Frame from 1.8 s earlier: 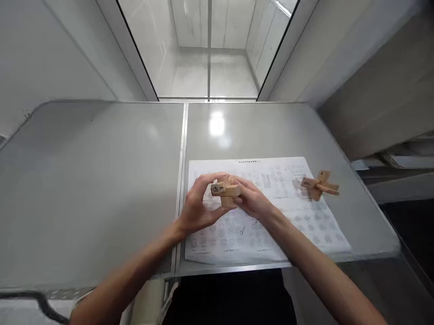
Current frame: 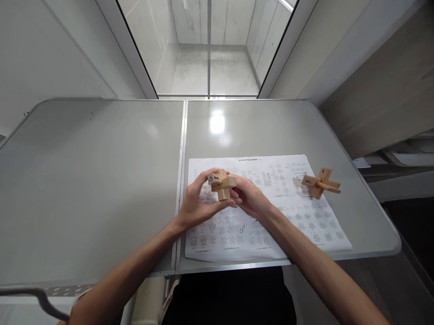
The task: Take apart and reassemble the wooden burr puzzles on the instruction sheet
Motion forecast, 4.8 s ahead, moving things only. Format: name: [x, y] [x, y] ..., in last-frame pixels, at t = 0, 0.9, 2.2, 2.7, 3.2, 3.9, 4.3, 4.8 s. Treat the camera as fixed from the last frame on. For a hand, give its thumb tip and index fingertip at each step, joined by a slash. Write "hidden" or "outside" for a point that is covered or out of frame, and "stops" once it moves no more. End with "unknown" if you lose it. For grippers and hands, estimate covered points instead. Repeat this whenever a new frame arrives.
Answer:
light notched wooden puzzle block: [224, 191] [219, 184] [214, 188] [201, 171] [199, 173] [196, 168] stops
light notched wooden puzzle block: [214, 179] [211, 173] [218, 184] [236, 169] [233, 171] [216, 184] stops
left hand: [235, 204]/[222, 173] [230, 197]/[221, 169] [226, 202]/[221, 175] [216, 179]/[203, 159] [212, 179]/[200, 162] [221, 190]/[224, 179] [221, 189]/[222, 184] [222, 189]/[221, 186]
right hand: [227, 179]/[230, 193] [231, 176]/[220, 184] [230, 181]/[245, 197] [243, 170]/[249, 190] [240, 171]/[247, 191] [227, 181]/[240, 197] [227, 181]/[240, 197] [225, 182]/[236, 197]

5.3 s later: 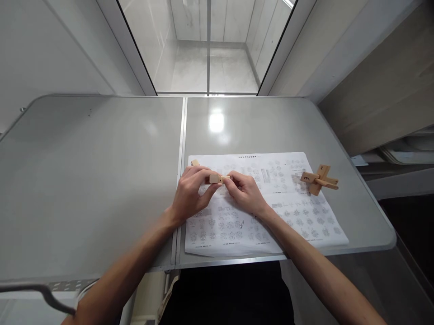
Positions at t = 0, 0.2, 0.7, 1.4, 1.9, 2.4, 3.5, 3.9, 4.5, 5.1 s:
light notched wooden puzzle block: [195, 163] [195, 163] [195, 163] [195, 163] [195, 163] [195, 163] [199, 167] [202, 173] stops
light notched wooden puzzle block: [214, 179] [214, 179] [213, 179] [210, 183] [208, 189] [188, 166] [193, 172] hidden hidden hidden
light notched wooden puzzle block: [223, 180] [223, 180] [221, 180] [217, 183] [216, 186] [211, 184] [216, 173] [211, 174] [209, 176] [208, 174]
left hand: [220, 182]/[219, 182] [221, 184]/[218, 184] [219, 183]/[213, 187] [216, 177]/[209, 186] [213, 174]/[205, 184] [193, 157]/[192, 166] [203, 168]/[199, 156] [217, 182]/[213, 162] [219, 186]/[214, 163] [217, 182]/[211, 164]
right hand: [223, 179]/[233, 191] [224, 180]/[233, 191] [222, 181]/[229, 191] [220, 188]/[217, 189] [222, 189]/[212, 183] [221, 189]/[214, 183] [219, 181]/[222, 179] [217, 182]/[219, 181] [220, 185]/[215, 183] [221, 183]/[215, 181]

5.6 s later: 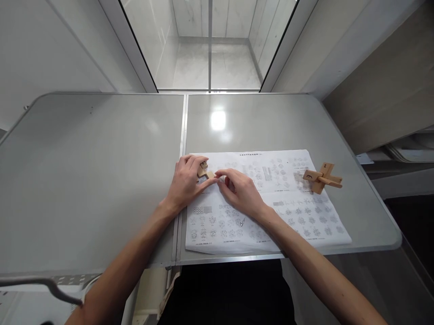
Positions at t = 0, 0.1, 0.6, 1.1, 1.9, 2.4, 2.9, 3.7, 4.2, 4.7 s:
light notched wooden puzzle block: [201, 172] [201, 172] [201, 173] [197, 169] [193, 165] [191, 162] stops
light notched wooden puzzle block: [207, 171] [208, 171] [206, 170] [201, 166] [198, 162] [196, 159] stops
brown notched wooden puzzle slat: [328, 181] [328, 181] [328, 181] [328, 181] [328, 181] [328, 181] [317, 178] [233, 192] [225, 183] [222, 183]
brown slotted wooden slat marked 2: [323, 176] [323, 176] [323, 176] [323, 176] [323, 176] [323, 176] [321, 175] [236, 188] [226, 180] [228, 181]
brown notched wooden slat marked 3: [312, 176] [312, 176] [312, 176] [312, 176] [312, 176] [312, 176] [314, 182] [234, 195] [227, 186] [227, 185]
left hand: [217, 179]/[209, 162] [217, 178]/[211, 163] [212, 174]/[210, 162] [206, 170]/[203, 157] [210, 173]/[215, 171] [212, 176]/[216, 176] [216, 181]/[220, 183] [232, 227]/[238, 176] [235, 210]/[228, 169] [235, 205]/[229, 169]
right hand: [220, 182]/[215, 179] [220, 181]/[215, 179] [222, 181]/[216, 179] [222, 181]/[216, 179] [294, 171]/[281, 173] [348, 177]/[337, 182] [302, 183]/[300, 196] [245, 203]/[263, 207] [235, 179]/[248, 196] [233, 178]/[234, 181]

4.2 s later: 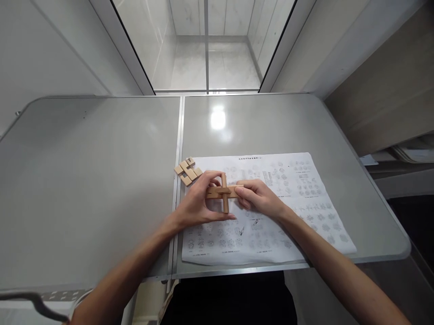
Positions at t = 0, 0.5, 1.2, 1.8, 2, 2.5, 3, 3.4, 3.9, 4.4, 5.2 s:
brown notched wooden puzzle slat: [223, 192] [221, 191] [223, 189] [238, 183] [239, 164] [235, 168] stops
brown slotted wooden slat marked 2: [224, 190] [226, 190] [227, 190] [222, 190] [227, 189] [227, 189] [228, 189] [223, 183] [222, 179] [224, 181] [225, 179]
right hand: [234, 188]/[248, 206] [232, 186]/[234, 188] [234, 184]/[238, 187] [249, 176]/[249, 179] [251, 163]/[251, 167] [244, 168]/[243, 170] [244, 171]/[242, 168] [239, 184]/[240, 166] [232, 191]/[231, 176] [231, 192]/[230, 185] [232, 192]/[234, 184]

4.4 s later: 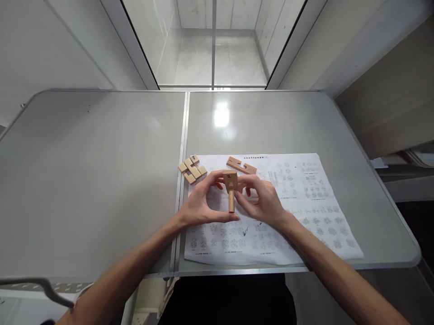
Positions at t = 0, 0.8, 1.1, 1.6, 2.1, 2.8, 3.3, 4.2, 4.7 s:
brown slotted wooden slat marked 2: [231, 181] [232, 179] [232, 177] [232, 176] [232, 174] [233, 169] [238, 177] [251, 194] [254, 199]
brown notched wooden slat marked 3: [231, 197] [230, 198] [231, 197] [230, 196] [229, 194] [221, 185] [218, 180] [231, 197] [233, 198]
left hand: [239, 223]/[235, 176] [236, 226]/[237, 178] [234, 226]/[237, 178] [233, 225]/[238, 177] [234, 223]/[238, 178] [231, 192]/[235, 170] [224, 183]/[227, 195] [237, 201]/[231, 205] [237, 203]/[231, 207]
right hand: [235, 192]/[235, 185] [237, 192]/[240, 184] [238, 191]/[242, 184] [238, 191]/[243, 185] [237, 190]/[243, 185] [239, 184]/[240, 179] [242, 183]/[234, 179] [254, 195]/[235, 188] [256, 200]/[235, 195]

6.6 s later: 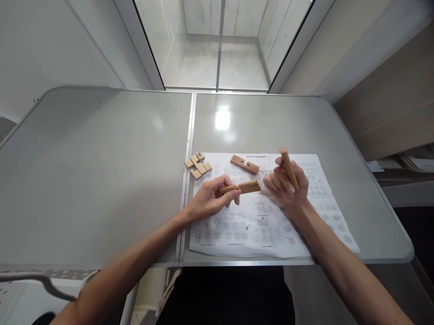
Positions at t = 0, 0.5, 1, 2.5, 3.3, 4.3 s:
brown notched wooden puzzle slat: [245, 164] [245, 164] [241, 180] [240, 186] [239, 193] [220, 177]
brown slotted wooden slat marked 2: [289, 169] [253, 165] [248, 170] [240, 177] [242, 183] [217, 168]
brown notched wooden slat marked 3: [240, 189] [238, 190] [233, 197] [237, 201] [235, 203] [226, 184]
left hand: [243, 194]/[233, 197] [240, 193]/[232, 199] [237, 194]/[221, 200] [240, 201]/[230, 196] [244, 209]/[243, 188] [237, 202]/[234, 207]
right hand: [284, 160]/[273, 166] [254, 163]/[252, 170] [249, 168]/[247, 177] [244, 172]/[241, 176] [249, 167]/[247, 171] [252, 169]/[249, 170]

